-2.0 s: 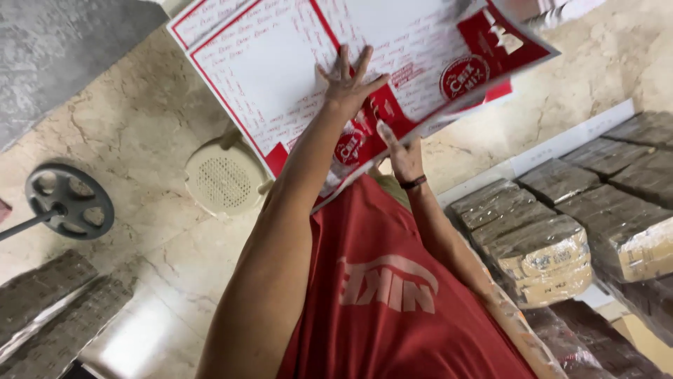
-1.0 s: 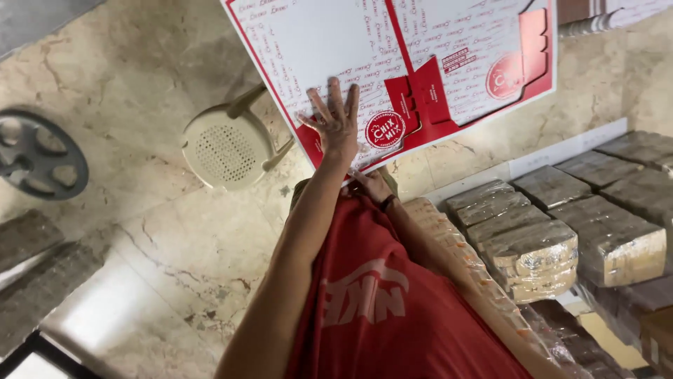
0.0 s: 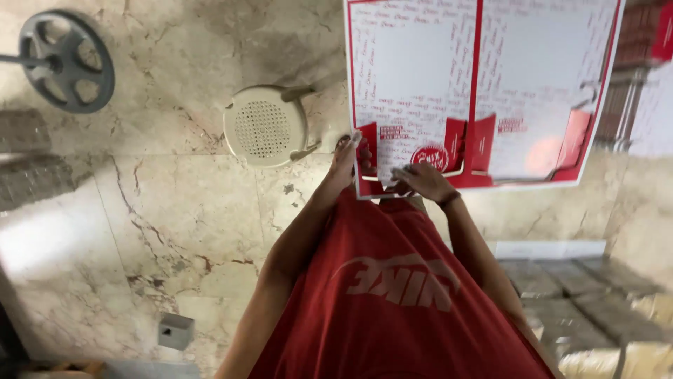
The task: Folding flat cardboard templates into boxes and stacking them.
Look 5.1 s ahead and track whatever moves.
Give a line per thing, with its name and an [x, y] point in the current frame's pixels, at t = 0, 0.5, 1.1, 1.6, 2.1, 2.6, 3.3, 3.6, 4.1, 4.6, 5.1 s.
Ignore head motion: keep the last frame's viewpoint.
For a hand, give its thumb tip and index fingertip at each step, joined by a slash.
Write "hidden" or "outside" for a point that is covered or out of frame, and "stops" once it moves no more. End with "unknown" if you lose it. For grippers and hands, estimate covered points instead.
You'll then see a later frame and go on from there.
red and white printed die-cut cardboard sheets: [473, 89] [476, 70] [474, 68] [466, 87] [458, 94] [458, 94] [463, 90] [463, 80] [469, 88] [460, 90] [471, 88]
left hand: [358, 132]/[355, 141] [380, 126]/[373, 126] [362, 118]/[362, 125] [361, 118]/[366, 127] [354, 96]/[366, 105] [354, 164]/[358, 157] [454, 104]/[427, 60] [455, 101]/[438, 54] [441, 82]/[435, 62] [421, 110]/[425, 63] [432, 107]/[428, 60]
right hand: [394, 177]/[397, 188] [390, 133]/[392, 134] [381, 106]/[377, 111] [364, 132]/[375, 135] [369, 129]/[376, 132] [447, 162]/[470, 142] [463, 115]/[450, 129] [463, 107]/[452, 123] [460, 121]/[468, 131] [463, 121]/[455, 141] [486, 114]/[479, 136]

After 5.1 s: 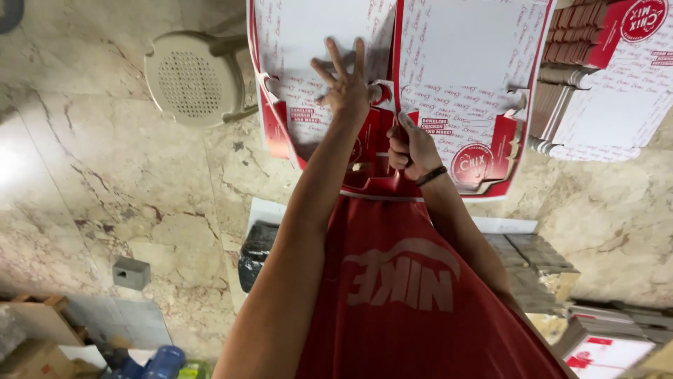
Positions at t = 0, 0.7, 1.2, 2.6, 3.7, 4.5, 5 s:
red and white printed die-cut cardboard sheets: [396, 79] [388, 63] [387, 72] [392, 78] stops
left hand: [364, 90]/[358, 38] [394, 84]/[377, 88] [393, 91]/[385, 98] [422, 103]/[409, 107] [432, 83]/[413, 83] [411, 89]/[401, 70] [385, 97]/[378, 87]
right hand: [403, 113]/[391, 137] [403, 112]/[404, 125] [399, 99]/[402, 109] [390, 89]/[408, 94] [411, 74]/[416, 90] [400, 77]/[413, 91] [413, 71]/[416, 83]

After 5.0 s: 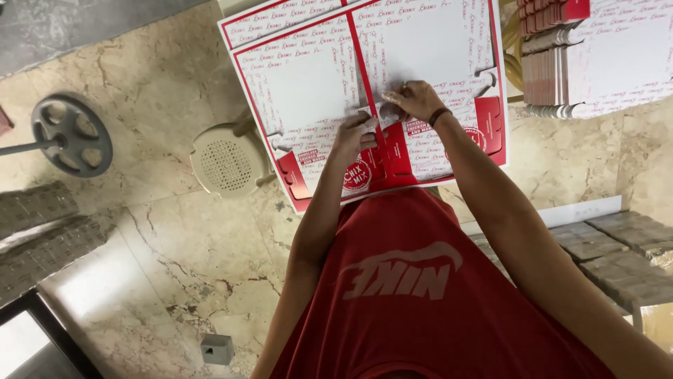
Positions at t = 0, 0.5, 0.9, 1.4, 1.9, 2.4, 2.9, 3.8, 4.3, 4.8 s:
red and white printed die-cut cardboard sheets: [372, 107] [368, 110] [368, 105] [366, 116] [343, 154] [311, 167] [319, 153] [350, 160] [382, 141] [349, 116]
left hand: [371, 122]/[366, 117] [354, 142]/[347, 136] [279, 72]/[257, 40] [253, 119]/[242, 102] [271, 226]/[274, 216] [258, 249]/[259, 241] [274, 249]/[272, 237] [321, 260]/[320, 239] [318, 207]/[318, 202] [287, 217]/[275, 206]
right hand: [385, 93]/[394, 102] [394, 101]/[399, 104] [432, 188]/[432, 191] [380, 201]/[387, 197] [415, 189]/[420, 179] [390, 216]/[390, 214] [391, 250]/[380, 246] [416, 234]/[415, 216] [465, 187]/[476, 173] [462, 153]/[470, 139]

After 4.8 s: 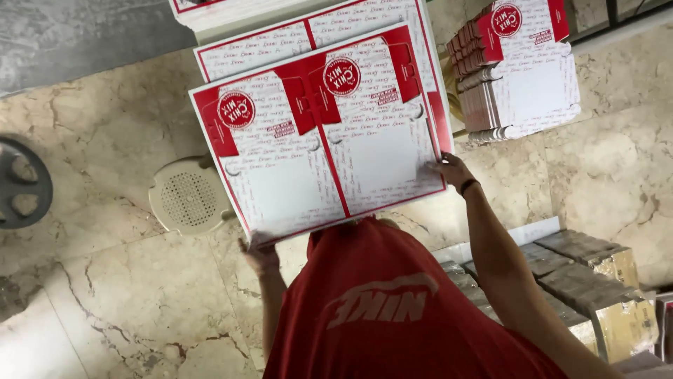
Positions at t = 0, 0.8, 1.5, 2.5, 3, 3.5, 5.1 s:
red and white printed die-cut cardboard sheets: [323, 137] [327, 103] [328, 112] [326, 115] [330, 109] [331, 106] [211, 148]
left hand: [263, 240]/[249, 230] [275, 197]/[245, 185] [421, 144]/[410, 101] [418, 157]/[420, 110] [412, 149]/[422, 107] [422, 146]/[423, 110] [401, 169]/[400, 127]
right hand: [427, 166]/[432, 155] [445, 160]/[440, 151] [439, 161]/[440, 157] [438, 155]/[443, 154] [436, 153]/[441, 154] [441, 154]/[448, 159] [553, 103]/[567, 117]

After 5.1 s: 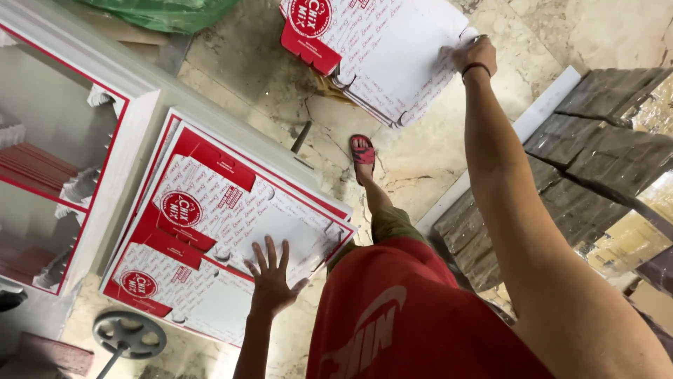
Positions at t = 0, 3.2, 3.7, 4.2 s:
red and white printed die-cut cardboard sheets: [216, 258] [216, 258] [216, 258] [219, 226]
left hand: [310, 279]/[284, 241] [359, 171]/[350, 165] [323, 204]/[323, 194] [266, 243]/[264, 211]

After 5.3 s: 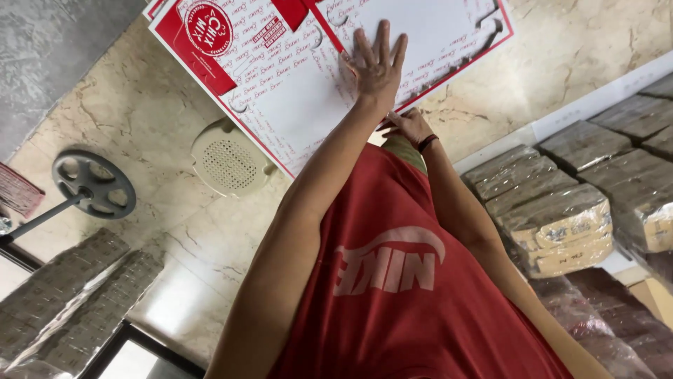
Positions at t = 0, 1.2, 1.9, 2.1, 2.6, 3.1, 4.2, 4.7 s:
red and white printed die-cut cardboard sheets: [331, 37] [324, 39] [319, 40] [320, 45] [322, 53] [307, 31] [294, 53] [299, 46]
left hand: [382, 88]/[404, 34] [367, 68]/[411, 41] [379, 60]/[418, 19] [378, 59]/[420, 20] [391, 67]/[427, 25] [415, 94]/[418, 49] [453, 55]/[453, 29] [487, 74]/[481, 62]
right hand: [385, 111]/[380, 125] [380, 105]/[383, 119] [381, 94]/[375, 93] [383, 97]/[378, 94] [380, 109]/[382, 132] [481, 41]/[481, 52] [509, 14]/[502, 16] outside/[497, 4]

